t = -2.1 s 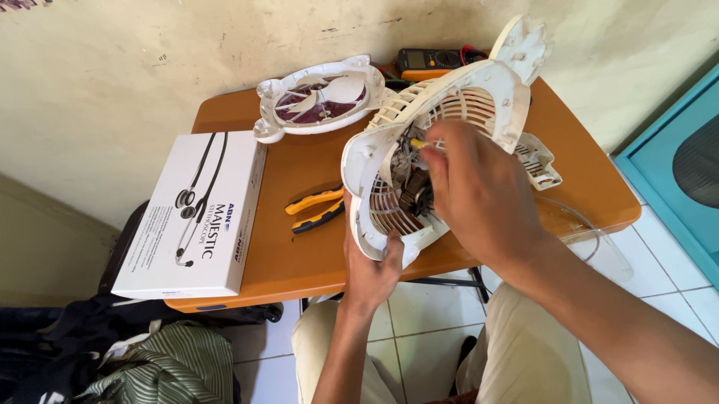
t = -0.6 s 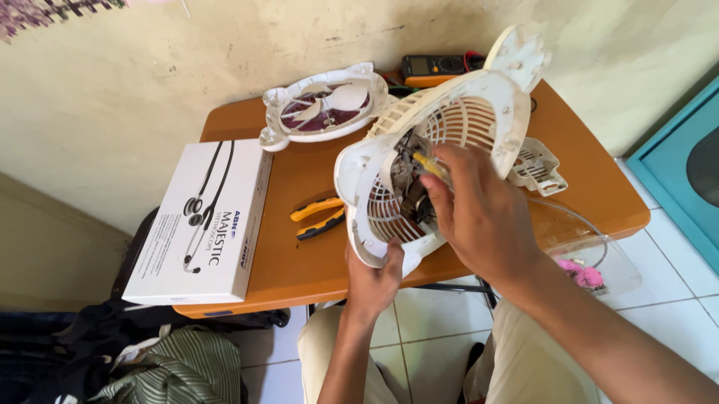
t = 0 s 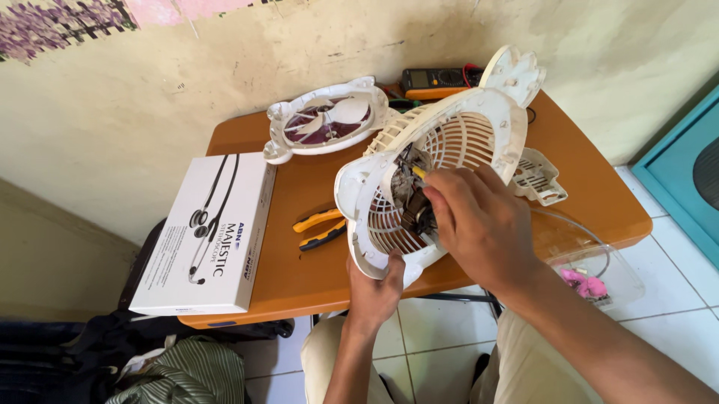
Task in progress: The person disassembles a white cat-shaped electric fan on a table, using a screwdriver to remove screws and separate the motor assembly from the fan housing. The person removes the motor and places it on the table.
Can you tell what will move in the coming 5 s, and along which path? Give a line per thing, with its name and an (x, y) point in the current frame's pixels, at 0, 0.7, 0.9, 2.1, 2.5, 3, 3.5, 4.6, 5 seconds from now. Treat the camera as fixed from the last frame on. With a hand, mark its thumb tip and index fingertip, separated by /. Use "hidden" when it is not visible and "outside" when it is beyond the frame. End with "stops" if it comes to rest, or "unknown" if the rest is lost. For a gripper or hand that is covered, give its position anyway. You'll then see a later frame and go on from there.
yellow screwdriver: (420, 173) (421, 178) (426, 179) (432, 161) (433, 155) (432, 149) (429, 152) (438, 162) (445, 158)
dark fan motor assembly: (416, 211) (416, 211) (416, 211) (416, 211) (401, 214) hidden hidden hidden hidden
left hand: (395, 253)/(387, 225) (393, 255)/(383, 222) (396, 256)/(378, 217) (393, 259)/(367, 206) (396, 263)/(354, 207) stops
right hand: (425, 191)/(433, 177) (426, 196)/(436, 163) (436, 194)/(434, 171) (406, 166)/(399, 175) (399, 165)/(398, 169) (404, 152)/(403, 166) (406, 150)/(403, 155) (397, 149)/(404, 144) (401, 157)/(409, 166)

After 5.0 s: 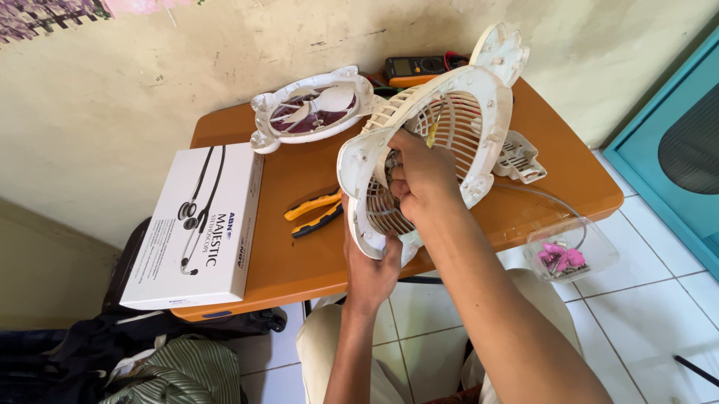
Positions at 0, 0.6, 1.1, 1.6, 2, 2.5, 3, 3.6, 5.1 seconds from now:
white cat-shaped fan housing: (427, 155) (426, 155) (427, 156) (421, 157) (438, 144) (438, 144) (438, 144) (438, 144) (450, 137)
yellow screwdriver: (431, 134) (426, 123) (426, 124) (438, 171) (428, 165) (429, 159) (429, 157) (432, 156) (448, 202)
dark fan motor assembly: hidden hidden hidden (410, 190) (410, 190) (411, 190) (410, 187) (410, 186) (437, 176)
left hand: (390, 241)/(349, 186) (389, 238)/(349, 187) (389, 239)/(347, 188) (385, 225)/(374, 205) (421, 209)/(412, 181) (405, 163)/(393, 141) (401, 164)/(393, 138) (404, 164)/(393, 132) (410, 142)/(414, 92)
right hand: (390, 134)/(398, 143) (385, 132)/(393, 141) (390, 136)/(403, 143) (432, 186)/(443, 169) (433, 179)/(435, 176) (438, 171)/(438, 165) (435, 168)/(433, 168) (434, 169)/(437, 160) (432, 210)/(460, 194)

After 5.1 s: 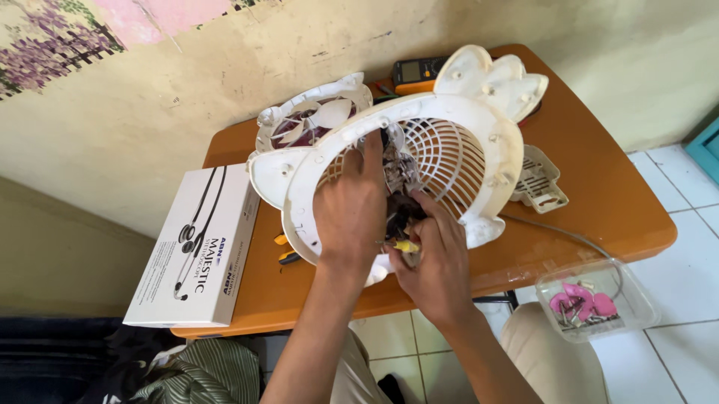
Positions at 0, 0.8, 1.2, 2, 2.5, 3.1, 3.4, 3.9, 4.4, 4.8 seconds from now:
white cat-shaped fan housing: (402, 177) (397, 174) (394, 175) (402, 176) (396, 181) (396, 181) (396, 181) (387, 178) (382, 182) (385, 175)
yellow screwdriver: (407, 246) (408, 238) (405, 239) (411, 253) outside (524, 279) (473, 239) (409, 176) (392, 152) (393, 145)
dark fan motor assembly: (401, 213) (398, 211) (396, 209) (417, 209) (412, 216) (412, 216) (400, 213) (386, 217) stops
left hand: (366, 178)/(364, 126) (367, 157)/(360, 142) (364, 156)/(358, 165) (400, 184)/(392, 176) (577, 294)/(596, 274) (392, 253)/(389, 229) (387, 226)/(375, 198) (297, 243)/(268, 227) (323, 214)/(301, 192) (324, 215)/(305, 189)
right hand: (392, 252)/(416, 240) (395, 240)/(417, 231) (392, 243)/(418, 233) (404, 243)/(425, 238) (611, 373)/outside (523, 303)/(528, 292) (441, 245)/(454, 253) (370, 174)/(389, 159) (370, 149)/(365, 166) (372, 147)/(371, 151)

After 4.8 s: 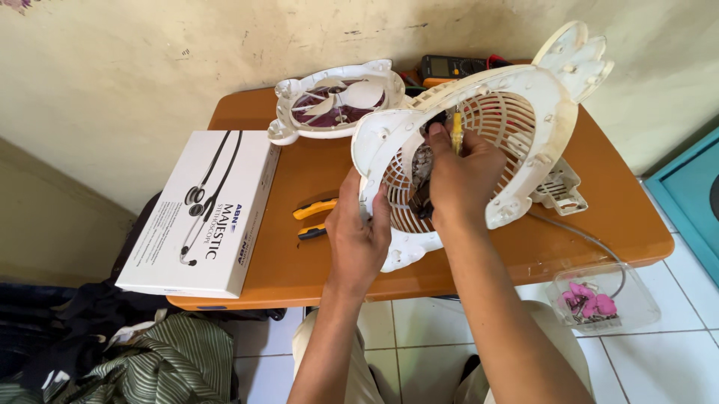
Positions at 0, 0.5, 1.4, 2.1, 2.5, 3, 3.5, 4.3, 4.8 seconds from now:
white cat-shaped fan housing: (463, 155) (465, 156) (461, 157) (463, 163) (458, 162) (467, 168) (465, 170) (471, 158) (456, 162)
yellow screwdriver: (457, 130) (460, 135) (457, 125) (453, 128) hidden hidden hidden (500, 213) (482, 207)
dark fan motor assembly: (422, 202) (422, 202) hidden hidden hidden hidden hidden (442, 205) (435, 208)
small white knob: hidden hidden hidden (411, 128) (397, 134) (352, 160) (362, 167) stops
left hand: (381, 189)/(368, 159) (383, 191)/(370, 162) (404, 127)/(419, 114) (414, 145)/(418, 132) (399, 141)/(402, 138) (348, 167)/(351, 156) (406, 226)/(377, 170) (397, 246)/(394, 173) (369, 224)/(333, 163)
right hand: (434, 128)/(431, 133) (442, 131)/(437, 134) (444, 122)/(444, 103) (435, 131)/(428, 117) (440, 131)/(433, 120) (462, 134)/(455, 123) (479, 156)/(468, 146) (454, 223)/(479, 221) (436, 220)/(467, 215)

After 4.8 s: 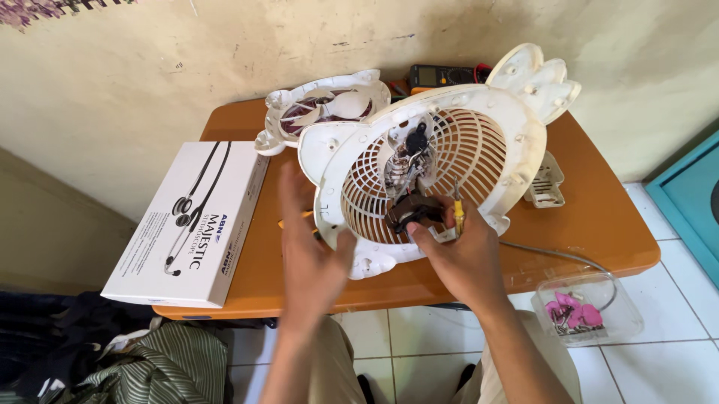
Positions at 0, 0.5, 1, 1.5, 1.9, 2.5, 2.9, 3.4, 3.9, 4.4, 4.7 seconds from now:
white cat-shaped fan housing: (427, 168) (428, 163) (432, 173) (432, 173) (432, 173) (440, 181) (477, 186) (488, 167) (428, 174) (435, 159) (448, 148)
yellow screwdriver: (458, 213) (474, 216) (480, 247) (484, 247) (509, 247) (506, 266) (619, 253) (623, 233) (569, 220) (574, 208) (582, 198)
dark fan motor assembly: (416, 213) (418, 208) (426, 218) (429, 222) (435, 230) (424, 236) (434, 221) (425, 226) (402, 227) (427, 275) (421, 267)
left hand: (339, 232)/(300, 172) (418, 238)/(389, 181) (428, 254)/(414, 186) (404, 242)/(414, 185) (427, 253)/(428, 200) (422, 259)/(397, 200) (436, 248)/(391, 177) (427, 254)/(369, 185) (401, 249)/(333, 197) (414, 287)/(419, 263) (415, 282)/(438, 268)
right hand: (412, 226)/(444, 220) (439, 222)/(450, 228) (447, 239)/(463, 255) (449, 239)/(466, 254) (461, 243)/(486, 255) (465, 243)/(483, 259) (542, 210)/(604, 226) (551, 198)/(594, 218) (522, 173)/(546, 212) (526, 161)/(549, 195) (537, 161)/(552, 196)

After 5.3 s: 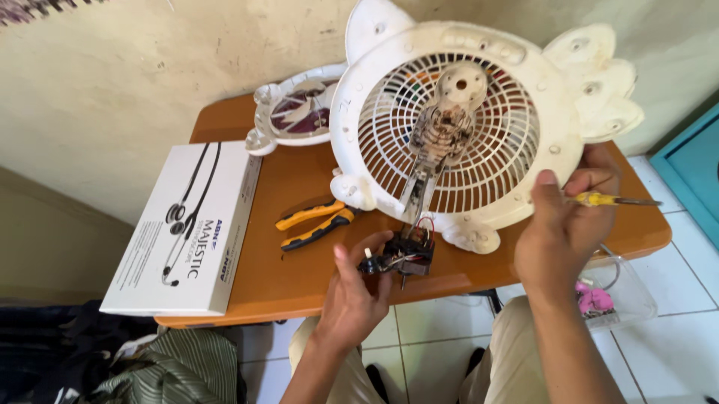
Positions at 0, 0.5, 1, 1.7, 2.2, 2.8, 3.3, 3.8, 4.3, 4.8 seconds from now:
yellow screwdriver: (595, 199) (611, 273) (468, 262) (469, 257) (429, 303) (437, 292) (432, 295) (430, 298) (433, 292) (434, 286)
dark fan motor assembly: (409, 254) (408, 252) (413, 244) (408, 240) (405, 236) stops
left hand: (386, 269)/(338, 237) (396, 272)/(343, 210) (395, 260)/(371, 214) (387, 263)/(385, 232) (398, 262)/(383, 230) (394, 264)/(386, 231) (394, 264)/(387, 230) (395, 263)/(383, 233) stops
right hand: (543, 176)/(570, 191) (588, 251)/(558, 242) (438, 263)/(436, 256) (450, 270)/(447, 252) (443, 327)/(443, 308) (458, 304)/(434, 305) (455, 305)/(427, 312) (454, 309)/(424, 314) (455, 302)/(428, 305) (452, 289)/(431, 302)

